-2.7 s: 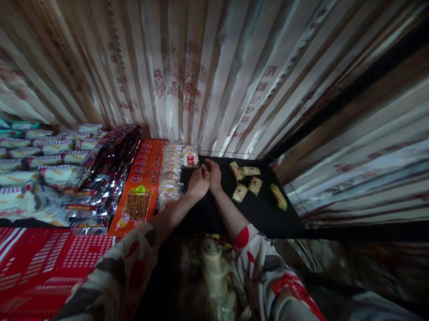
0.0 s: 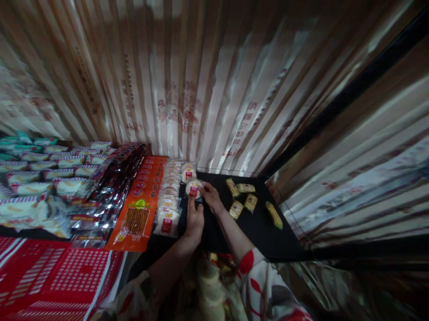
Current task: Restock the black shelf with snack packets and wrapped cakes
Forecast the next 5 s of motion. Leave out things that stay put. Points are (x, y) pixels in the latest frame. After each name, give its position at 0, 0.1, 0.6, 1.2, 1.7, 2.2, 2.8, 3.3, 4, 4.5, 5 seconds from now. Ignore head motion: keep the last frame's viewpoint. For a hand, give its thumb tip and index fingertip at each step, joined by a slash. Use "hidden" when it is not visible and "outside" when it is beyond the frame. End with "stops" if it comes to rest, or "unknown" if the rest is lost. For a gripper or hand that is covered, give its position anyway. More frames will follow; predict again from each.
white rice cracker packet with red label: (194, 189) (191, 185) (189, 180) stops
white rice cracker packet with red label: hidden hidden hidden hidden hidden hidden (208, 283) (209, 285) (199, 265) (199, 208) (189, 185)
right hand: (198, 187)/(198, 186) (195, 182)/(194, 181) (193, 180)/(194, 174) (202, 190)/(202, 184) (210, 274)/(208, 264) (215, 277)/(210, 265) (221, 282)/(215, 265) (220, 276)/(217, 266) (211, 261)/(208, 248) (206, 209)/(206, 206) (195, 187)/(195, 186)

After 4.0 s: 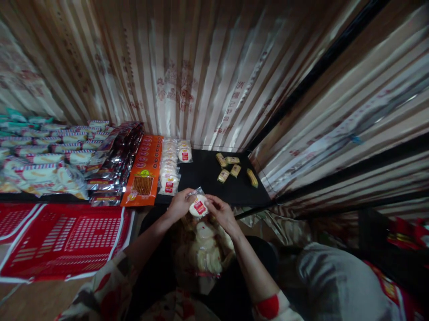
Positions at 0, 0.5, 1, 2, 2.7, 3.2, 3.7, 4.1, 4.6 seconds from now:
white rice cracker packet with red label: (198, 205) (197, 172) (186, 159) stops
white rice cracker packet with red label: hidden hidden hidden hidden (206, 225) (200, 217) (193, 212) (191, 208) (197, 174)
left hand: (194, 197)/(197, 195) (197, 184)/(197, 173) (193, 168)/(190, 164) (200, 202)/(205, 200) (204, 235)/(204, 224) (203, 225)/(203, 216) (190, 219)/(196, 214) (190, 207)/(191, 206) (195, 181)/(193, 172)
right hand: (207, 202)/(204, 198) (202, 172)/(201, 172) (192, 160)/(191, 159) (216, 197)/(213, 194) (215, 228)/(212, 223) (208, 223)/(205, 209) (200, 211)/(198, 198) (194, 208)/(189, 196) (199, 175)/(201, 174)

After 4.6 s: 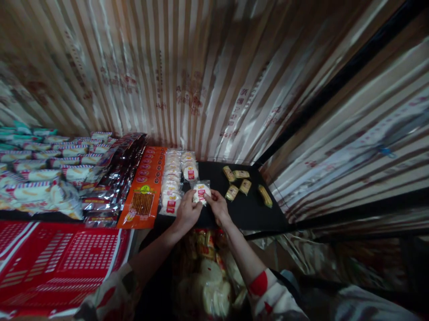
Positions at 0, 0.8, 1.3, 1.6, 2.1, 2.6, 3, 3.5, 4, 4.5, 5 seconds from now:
white rice cracker packet with red label: (201, 193) (192, 178) (189, 177) (189, 179) (189, 179) (189, 179) (189, 179) (189, 179) (189, 179) (189, 179) hidden
white rice cracker packet with red label: hidden hidden hidden hidden hidden hidden (212, 273) (211, 250) (201, 237) (197, 194) (190, 186)
left hand: (198, 201)/(197, 190) (198, 191)/(197, 183) (196, 189)/(193, 182) (200, 194)/(197, 186) (205, 259)/(208, 253) (207, 292)/(211, 283) (204, 291)/(211, 283) (198, 261)/(204, 255) (193, 224)/(200, 223) (202, 213)/(202, 202) (196, 201)/(193, 191)
right hand: (204, 194)/(205, 191) (196, 178)/(199, 173) (193, 178)/(195, 174) (198, 184)/(200, 177) (213, 239)/(208, 234) (214, 269)/(210, 269) (223, 253)/(214, 257) (229, 236)/(217, 239) (205, 237)/(204, 224) (200, 194)/(202, 193) (195, 187)/(197, 183)

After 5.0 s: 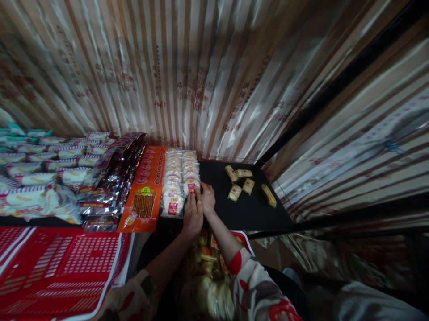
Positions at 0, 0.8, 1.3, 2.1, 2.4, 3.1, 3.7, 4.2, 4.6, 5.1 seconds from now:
white rice cracker packet with red label: hidden hidden hidden (232, 262) (226, 259) (212, 254) (207, 219) (194, 195) stops
left hand: (198, 202)/(195, 192) (203, 229)/(209, 224) outside/(232, 308) (228, 300)/(229, 269) (226, 290)/(224, 261) (205, 237)/(207, 227) (199, 220)/(198, 210) (200, 220)/(198, 205) (196, 218)/(196, 202) (204, 238)/(210, 233)
right hand: (197, 187)/(199, 183) (212, 210)/(210, 204) (242, 270)/(237, 261) (236, 263)/(237, 246) (229, 255)/(226, 242) (216, 243)/(213, 231) (212, 221)/(212, 215) (201, 196)/(201, 196) (199, 195)/(201, 191) (217, 212)/(215, 205)

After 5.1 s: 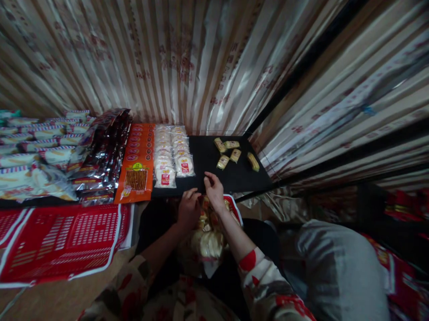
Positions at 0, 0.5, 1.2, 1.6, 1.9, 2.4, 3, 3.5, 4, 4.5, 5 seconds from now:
white rice cracker packet with red label: hidden hidden (204, 212) (203, 206) (198, 204) (195, 191) (188, 176) (186, 173) stops
left hand: (196, 201)/(202, 196) (215, 257)/(219, 244) (202, 224)/(208, 218) (192, 209)/(195, 205) (190, 200)/(190, 196) (186, 187)/(188, 180) (189, 194)/(192, 184) (188, 190)/(191, 180) (188, 192)/(191, 181) (206, 238)/(212, 236) (208, 241)/(214, 236)
right hand: (207, 178)/(205, 174) (226, 232)/(227, 218) (206, 221)/(208, 201) (208, 214)/(205, 200) (205, 202)/(202, 201) (198, 192)/(197, 189) (194, 174)/(195, 175) (192, 173)/(193, 170) (192, 173)/(193, 170) (225, 213)/(224, 209) (223, 224)/(223, 217)

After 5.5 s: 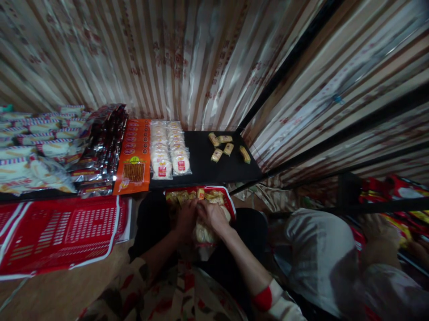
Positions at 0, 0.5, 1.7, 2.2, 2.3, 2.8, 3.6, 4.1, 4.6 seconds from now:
white rice cracker packet with red label: hidden (192, 192) (185, 172) (183, 168) (182, 168) (180, 163) stops
left hand: (194, 211)/(200, 201) (186, 194)/(185, 188) (179, 185)/(180, 176) (177, 187)/(178, 176) (177, 187)/(179, 177) (175, 189)/(178, 180) (189, 207)/(195, 203) (214, 238)/(219, 232) (204, 224)/(207, 213)
right hand: (200, 208)/(198, 204) (196, 197)/(195, 192) (191, 174)/(191, 171) (189, 169)/(190, 167) (189, 168)/(190, 165) (186, 163)/(188, 160) (213, 190)/(212, 190) (219, 224)/(217, 218) (216, 205)/(213, 208)

